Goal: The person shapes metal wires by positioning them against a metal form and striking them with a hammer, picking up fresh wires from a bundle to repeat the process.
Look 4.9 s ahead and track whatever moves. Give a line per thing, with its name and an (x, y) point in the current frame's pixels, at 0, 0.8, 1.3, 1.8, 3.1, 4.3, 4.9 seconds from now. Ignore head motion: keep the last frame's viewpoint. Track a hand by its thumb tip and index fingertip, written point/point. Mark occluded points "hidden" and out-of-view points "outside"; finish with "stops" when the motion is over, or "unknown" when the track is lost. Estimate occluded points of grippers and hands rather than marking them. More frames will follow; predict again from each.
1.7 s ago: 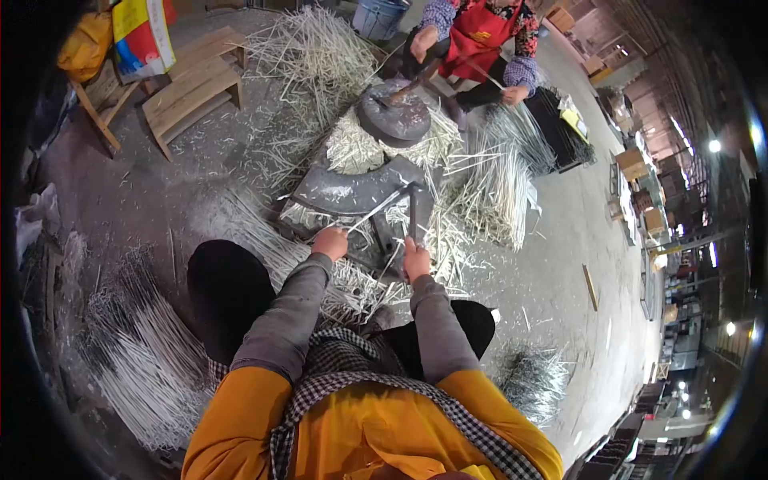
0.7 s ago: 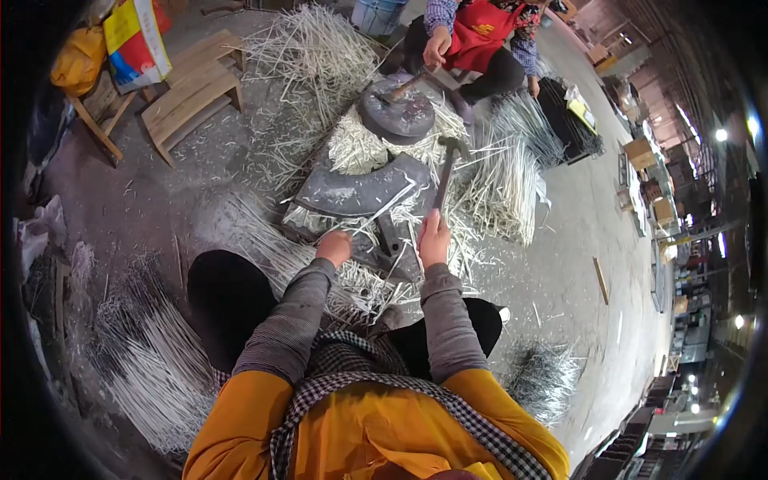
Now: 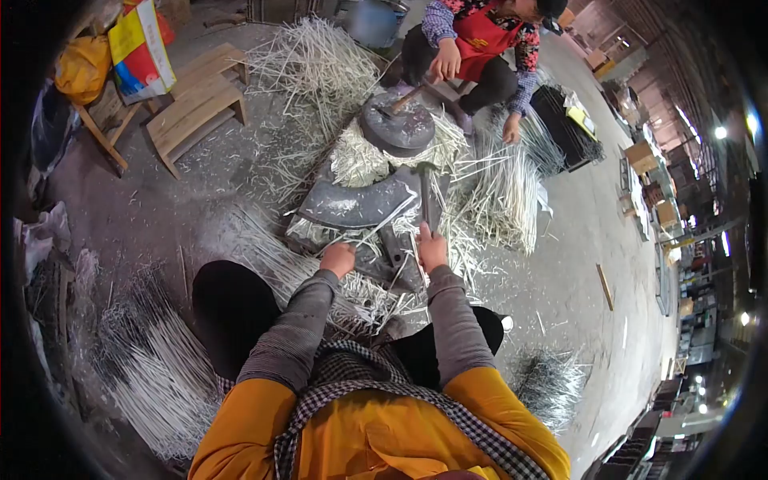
claw hammer: (426, 202) (429, 261) stops
white-coated metal wire: (384, 223) (430, 233) (452, 273) (440, 251) (414, 257) (432, 261) (424, 262)
left hand: (352, 249)/(349, 254) (379, 272)/(377, 275) (384, 296)/(382, 299) (374, 287)/(374, 291) (379, 280)/(379, 282) (377, 290)/(377, 301) (379, 287)/(377, 296)
right hand: (422, 226)/(419, 241) (469, 228)/(461, 223) (506, 232)/(504, 223) (490, 237)/(480, 237) (426, 251)/(417, 256) (493, 230)/(490, 229) (497, 240)/(502, 240)

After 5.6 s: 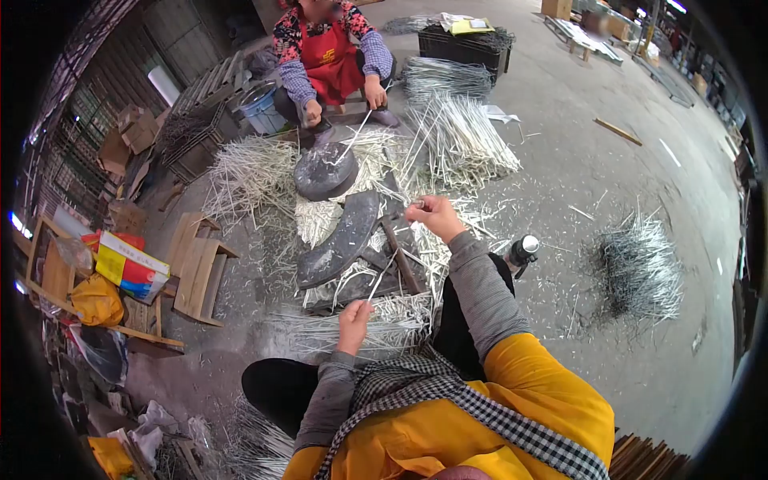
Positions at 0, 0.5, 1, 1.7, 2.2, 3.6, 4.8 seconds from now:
claw hammer: (397, 251) (397, 251) (397, 251) (392, 243) (401, 234) (381, 241) (380, 245)
white-coated metal wire: (389, 263) (387, 275) (387, 277) (345, 289) (344, 294) (330, 277) (233, 396)
left hand: (368, 305)/(372, 310) (369, 304)/(372, 309) (368, 306)/(369, 311) (343, 304)/(348, 311) (344, 310)/(348, 316) (341, 304)/(347, 309) (251, 411)/(256, 411)
right hand: (407, 213)/(409, 213) (415, 194)/(416, 195) (411, 200)/(410, 198) (388, 252)/(400, 249) (397, 254)/(407, 253) (380, 254)/(395, 260) (384, 263)/(393, 264)

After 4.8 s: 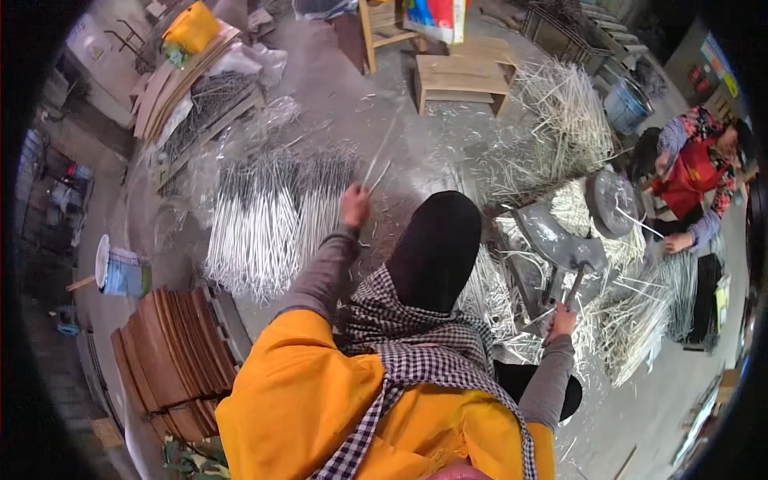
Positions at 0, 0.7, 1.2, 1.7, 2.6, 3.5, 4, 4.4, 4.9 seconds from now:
claw hammer: (572, 292) (569, 292) (572, 288) (572, 285) (591, 286) (596, 294) (588, 279) (581, 285) (599, 281)
white-coated metal wire: hidden hidden hidden hidden (503, 276) (542, 254) stops
left hand: (364, 186)/(363, 190) (385, 147)/(382, 143) (493, 273)/(484, 265) (451, 266)/(448, 263) (499, 261)/(498, 260) (507, 268)/(502, 270) (503, 264)/(502, 263) (505, 265)/(506, 263) (504, 269)/(502, 268)
right hand: (559, 301)/(559, 310) (554, 304)/(553, 311) (557, 300)/(555, 308) (559, 294)/(556, 298) (576, 296)/(572, 302) (582, 302)/(576, 308) (578, 289)/(569, 299) (579, 290)/(573, 301) (586, 296)/(574, 302)

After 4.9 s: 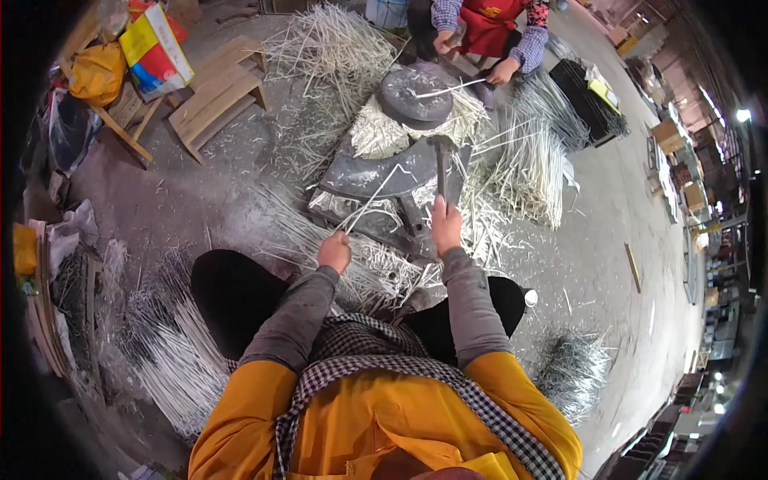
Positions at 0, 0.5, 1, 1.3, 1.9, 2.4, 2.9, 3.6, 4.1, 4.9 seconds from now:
claw hammer: (442, 180) (432, 198) (438, 201) (435, 186) (426, 182) (438, 169) (438, 183) (447, 160) (433, 180) (429, 189)
right hand: (438, 204)/(434, 217) (429, 213)/(437, 223) (433, 215)/(435, 229) (430, 203)/(435, 217) (426, 199)/(428, 211) (431, 200)/(429, 211) (435, 199)/(432, 208) (434, 191)/(429, 203) (431, 199)/(424, 204) (422, 205)/(423, 213)

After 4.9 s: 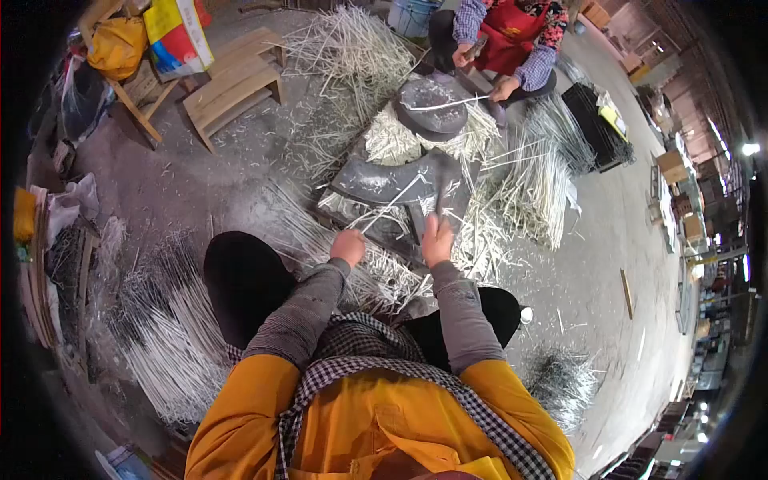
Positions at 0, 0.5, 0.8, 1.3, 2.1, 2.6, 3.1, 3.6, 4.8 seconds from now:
claw hammer: (439, 200) (423, 209) (437, 193) (424, 209) (420, 214) (424, 205) (439, 189) (434, 197) (428, 206)
white-coated metal wire: (392, 203) (390, 203) (395, 198) (390, 200) (391, 201) (394, 197) (402, 191) stops
left hand: (361, 240)/(361, 241) (363, 237)/(362, 239) (364, 233)/(364, 234) (365, 233)/(365, 234) (367, 230)/(367, 231) (366, 228)/(366, 229) (374, 227)/(371, 229) (375, 222)/(373, 226) (377, 219)/(376, 220)
right hand: (431, 215)/(432, 223) (429, 217)/(425, 232) (431, 214)/(429, 225) (429, 220)/(432, 230) (426, 222)/(426, 238) stops

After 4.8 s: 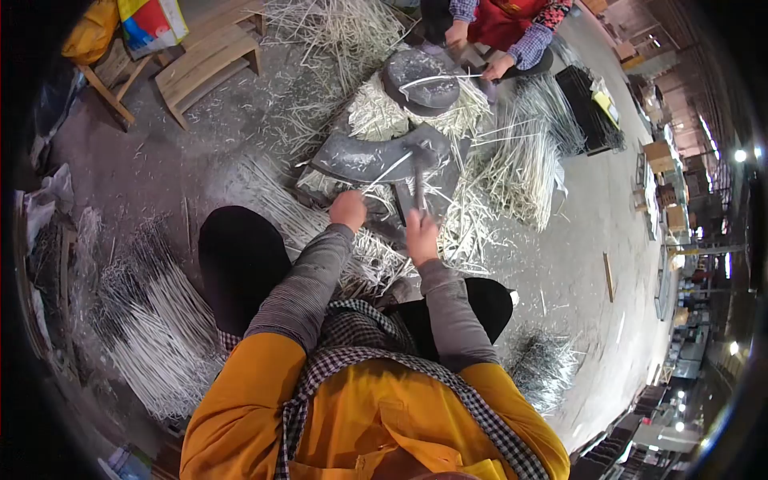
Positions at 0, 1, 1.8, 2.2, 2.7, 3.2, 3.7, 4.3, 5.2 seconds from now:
claw hammer: (419, 190) (428, 186) (412, 192) (425, 183) (440, 177) (419, 194) (427, 182) (437, 181) (452, 185)
white-coated metal wire: (389, 170) (398, 170) (395, 174) (395, 174) (399, 174) (386, 187) (392, 185) (393, 187) (403, 167)
left hand: (361, 200)/(360, 201) (369, 194)/(365, 196) (368, 199)/(363, 206) (368, 201)/(365, 210) (370, 206)/(365, 214) (365, 207)/(360, 215) (363, 211)/(361, 219) (363, 215)/(360, 225) (377, 201)/(375, 205)
right hand: (419, 207)/(414, 218) (427, 207)/(419, 222) (413, 214)/(414, 223) (420, 205)/(420, 218) (425, 206)/(423, 215) (422, 204)/(427, 215) (423, 201)/(424, 214) (427, 196)/(428, 205) (443, 201)/(434, 215)

